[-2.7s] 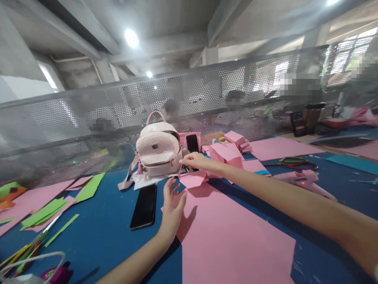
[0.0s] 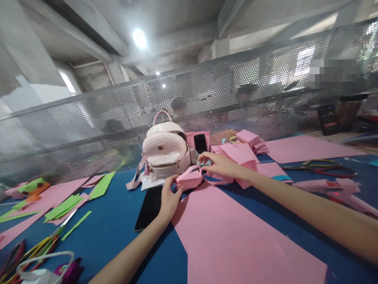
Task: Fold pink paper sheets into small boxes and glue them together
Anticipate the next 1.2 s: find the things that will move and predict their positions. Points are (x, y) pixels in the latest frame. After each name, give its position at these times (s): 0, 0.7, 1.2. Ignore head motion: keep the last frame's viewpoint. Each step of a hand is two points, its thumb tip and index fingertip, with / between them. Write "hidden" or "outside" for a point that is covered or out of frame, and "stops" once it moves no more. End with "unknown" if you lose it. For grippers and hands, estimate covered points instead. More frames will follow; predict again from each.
pink paper sheet: (248, 254) (248, 254) (244, 280)
left hand: (182, 186)/(181, 178) (174, 187)/(165, 175) (219, 261)/(218, 234)
right hand: (202, 168)/(199, 163) (213, 193)/(211, 193) (263, 256)/(257, 247)

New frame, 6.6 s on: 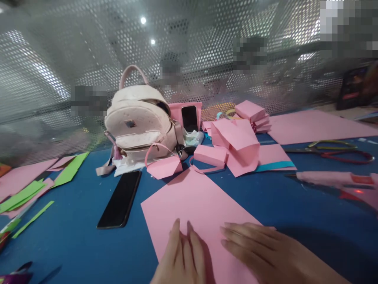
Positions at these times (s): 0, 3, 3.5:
pink paper sheet: (216, 264) (203, 263) (196, 273)
left hand: (191, 244)/(197, 231) (192, 225)/(205, 216) (191, 220)/(202, 211)
right hand: (254, 257)/(222, 242) outside/(215, 283) outside/(207, 281)

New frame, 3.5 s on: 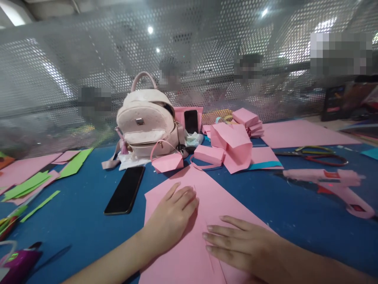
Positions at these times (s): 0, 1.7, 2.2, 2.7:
pink paper sheet: (195, 248) (201, 220) (203, 222) (219, 238)
left hand: (191, 207)/(200, 200) (200, 239)/(205, 238) (201, 241)/(210, 237) (206, 231)/(215, 222)

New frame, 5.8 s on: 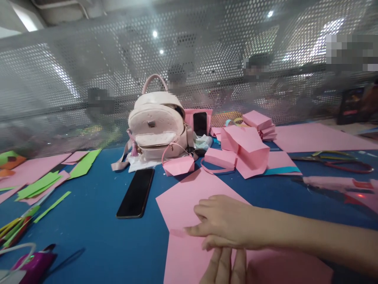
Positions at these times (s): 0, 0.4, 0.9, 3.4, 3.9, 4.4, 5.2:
pink paper sheet: (245, 262) (241, 265) (237, 274) outside outside outside (290, 281)
right hand: (201, 248)/(185, 233) (184, 246)/(170, 232) (239, 249)/(228, 239) (261, 224)/(266, 227) (252, 212)/(266, 217) (258, 220)/(273, 225) (230, 215)/(243, 225)

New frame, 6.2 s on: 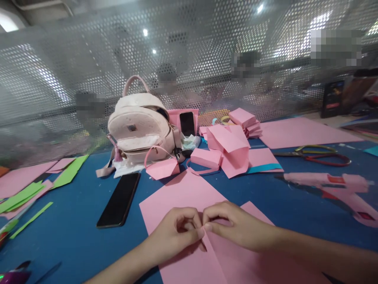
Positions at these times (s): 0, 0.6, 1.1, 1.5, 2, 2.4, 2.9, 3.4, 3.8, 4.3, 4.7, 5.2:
pink paper sheet: (245, 257) (247, 259) (246, 258) (243, 257) (245, 258) (242, 256) (243, 257) (224, 241) (178, 226) (187, 263) (187, 269) (196, 263)
left hand: (211, 229)/(199, 235) (212, 226)/(199, 235) (213, 235)/(203, 239) (211, 240)/(206, 241) (209, 241)/(206, 245) (209, 247)/(207, 253) (214, 254)/(209, 254) (210, 243)/(200, 237) (158, 176)/(153, 177) (208, 237)/(186, 234) (218, 246)/(205, 252) (211, 234)/(186, 244)
right hand: (207, 226)/(214, 236) (207, 226)/(214, 234) (204, 225)/(216, 234) (208, 225)/(214, 234) (210, 225)/(214, 234) (208, 225)/(214, 235) (208, 223)/(215, 232) (211, 184)/(219, 194) (211, 184)/(214, 192) (205, 215)/(203, 223) (202, 235)/(207, 229) (205, 236)/(214, 241)

